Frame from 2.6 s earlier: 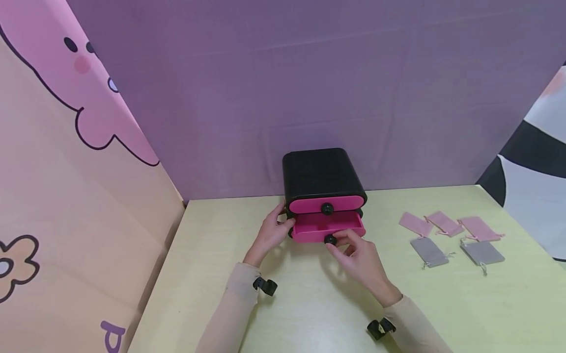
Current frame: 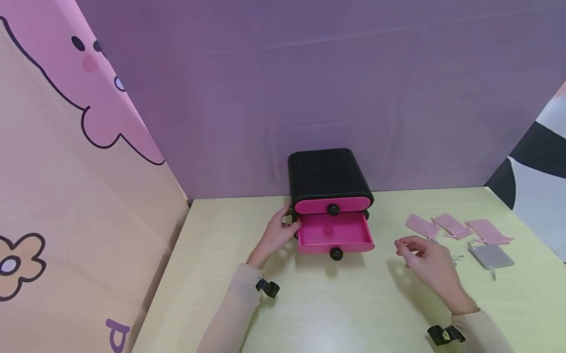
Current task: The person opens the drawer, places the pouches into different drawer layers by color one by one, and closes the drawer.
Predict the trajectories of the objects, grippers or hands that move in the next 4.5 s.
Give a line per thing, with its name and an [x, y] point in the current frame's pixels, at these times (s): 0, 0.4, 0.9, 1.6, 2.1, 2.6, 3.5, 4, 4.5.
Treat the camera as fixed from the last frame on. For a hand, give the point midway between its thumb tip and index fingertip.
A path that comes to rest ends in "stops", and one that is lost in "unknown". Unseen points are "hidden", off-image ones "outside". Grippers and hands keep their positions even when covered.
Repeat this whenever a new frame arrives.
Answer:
right hand: [402, 241] [417, 243] [433, 245] [445, 250] [446, 254] [443, 256] [444, 255] stops

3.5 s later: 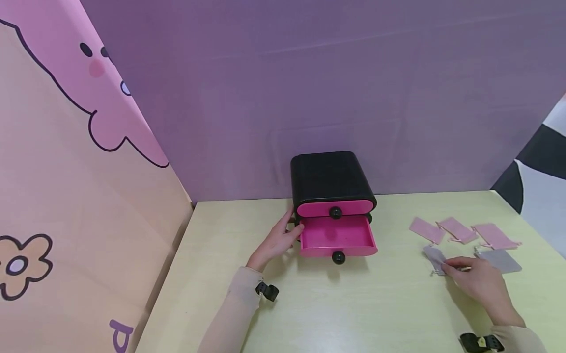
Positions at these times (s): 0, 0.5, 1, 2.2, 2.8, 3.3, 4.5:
gray drawstring pouch: [436, 258] [435, 258] [433, 255] [410, 244] [396, 241] [377, 239] [355, 233]
right hand: [449, 260] [449, 259] [447, 256] [424, 249] [410, 244] [393, 241] [371, 235]

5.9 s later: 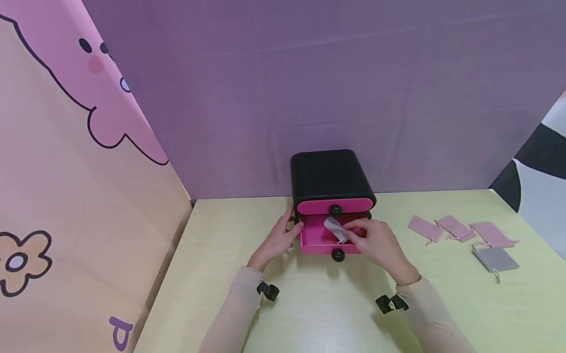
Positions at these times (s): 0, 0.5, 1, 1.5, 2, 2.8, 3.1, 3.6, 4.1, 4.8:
right hand: [353, 230] [352, 230] [355, 230] [364, 229] [375, 230] [406, 236] [417, 237] [439, 240] [458, 242] [484, 249]

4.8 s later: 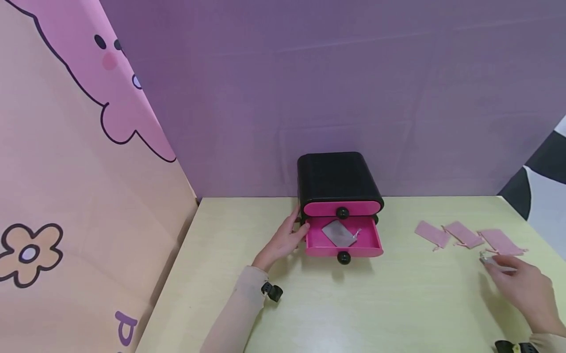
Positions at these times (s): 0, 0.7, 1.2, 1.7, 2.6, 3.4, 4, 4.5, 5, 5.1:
gray drawstring pouch: [502, 266] [501, 265] [500, 266] [497, 264] [489, 257] [475, 249] [462, 242] [450, 241] [437, 240] [434, 239]
right hand: [493, 256] [494, 267] [496, 267] [497, 269] [495, 257] [488, 251] [479, 247] [466, 247] [455, 247] [453, 246]

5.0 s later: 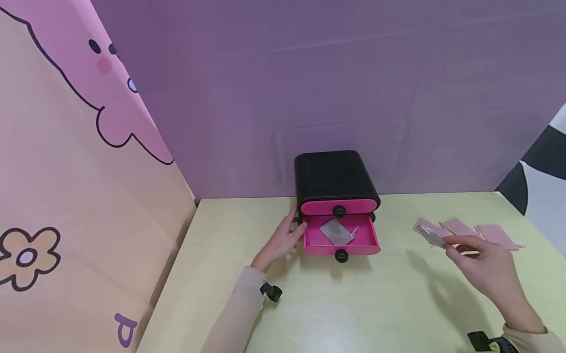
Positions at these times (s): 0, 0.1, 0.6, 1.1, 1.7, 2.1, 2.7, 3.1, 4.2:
gray drawstring pouch: [432, 236] [429, 235] [412, 233] [392, 230] [367, 228] [353, 228] [342, 227] [339, 227] [336, 228]
right hand: [452, 243] [450, 242] [431, 237] [411, 236] [386, 233] [371, 231] [363, 231] [359, 231] [357, 233]

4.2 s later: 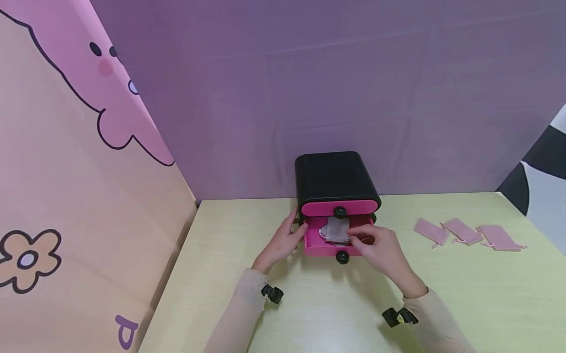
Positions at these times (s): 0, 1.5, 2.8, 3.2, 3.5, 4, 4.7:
right hand: [358, 234] [375, 234] [353, 256] [352, 253] [352, 250] [351, 245] [349, 240]

